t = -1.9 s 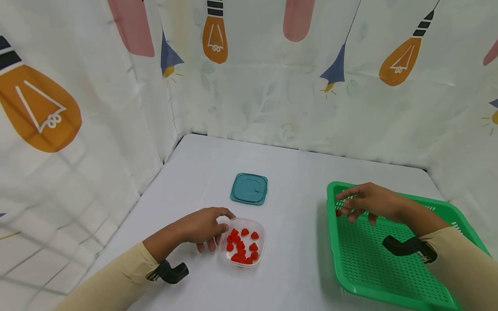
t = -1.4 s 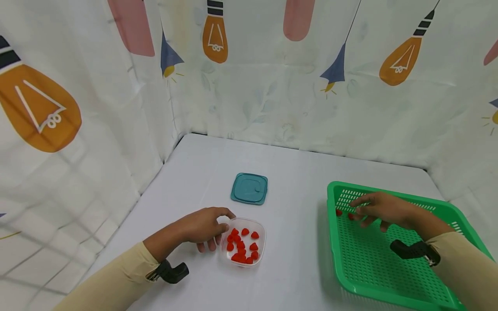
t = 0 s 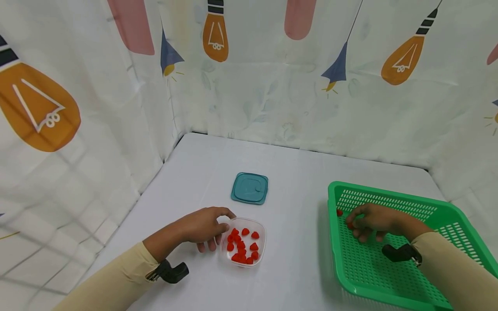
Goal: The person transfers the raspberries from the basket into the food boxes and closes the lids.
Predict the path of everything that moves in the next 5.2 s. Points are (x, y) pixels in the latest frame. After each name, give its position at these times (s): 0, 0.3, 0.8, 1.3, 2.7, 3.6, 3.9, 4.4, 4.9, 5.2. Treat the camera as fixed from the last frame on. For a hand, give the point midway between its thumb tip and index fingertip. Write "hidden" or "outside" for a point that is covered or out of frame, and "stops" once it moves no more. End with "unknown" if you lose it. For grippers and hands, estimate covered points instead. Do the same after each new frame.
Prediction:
red raspberry: hidden hidden (353, 215) (351, 200) (288, 198) (259, 220) (251, 229) (248, 241) stops
right hand: (346, 225) (345, 227) (348, 215) (345, 199) (281, 200) (249, 223) (240, 231) (247, 224) (290, 205) (310, 203)

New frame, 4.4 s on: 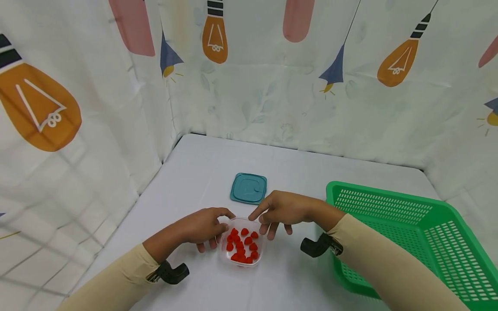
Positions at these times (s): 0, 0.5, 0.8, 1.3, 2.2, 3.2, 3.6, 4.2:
red raspberry: (337, 212) (337, 212) (337, 212) (337, 212) (337, 212) (340, 212) (341, 212) (341, 197)
right hand: (247, 224) (289, 205) (309, 202) (338, 203) (333, 216) (333, 220) (335, 212) (335, 197)

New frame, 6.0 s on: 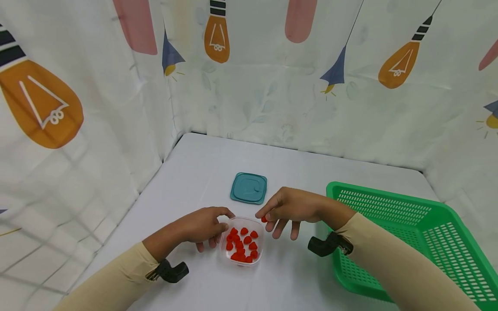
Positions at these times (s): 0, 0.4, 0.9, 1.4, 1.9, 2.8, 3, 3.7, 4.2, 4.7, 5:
red raspberry: (265, 219) (250, 249) stops
left hand: (223, 229) (224, 229) (222, 227) (219, 197) (222, 186) (223, 190) (222, 191) (225, 187) stops
right hand: (254, 222) (248, 227) (266, 201) (265, 189) (261, 191) (259, 196) (261, 196) (263, 191) (266, 195) stops

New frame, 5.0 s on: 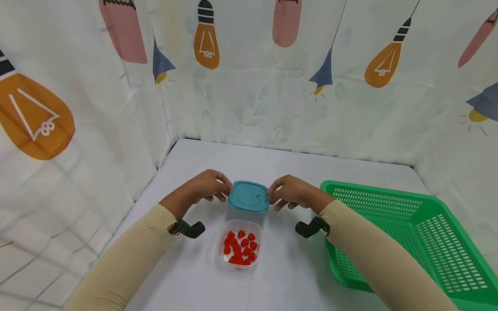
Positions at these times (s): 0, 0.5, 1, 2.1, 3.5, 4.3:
teal square lid: (249, 196) (249, 203) (246, 218) (239, 241) stops
left hand: (222, 189) (223, 194) (219, 208) (212, 232) (230, 242) (231, 242)
right hand: (261, 198) (261, 200) (259, 214) (254, 238) (236, 271) (240, 280)

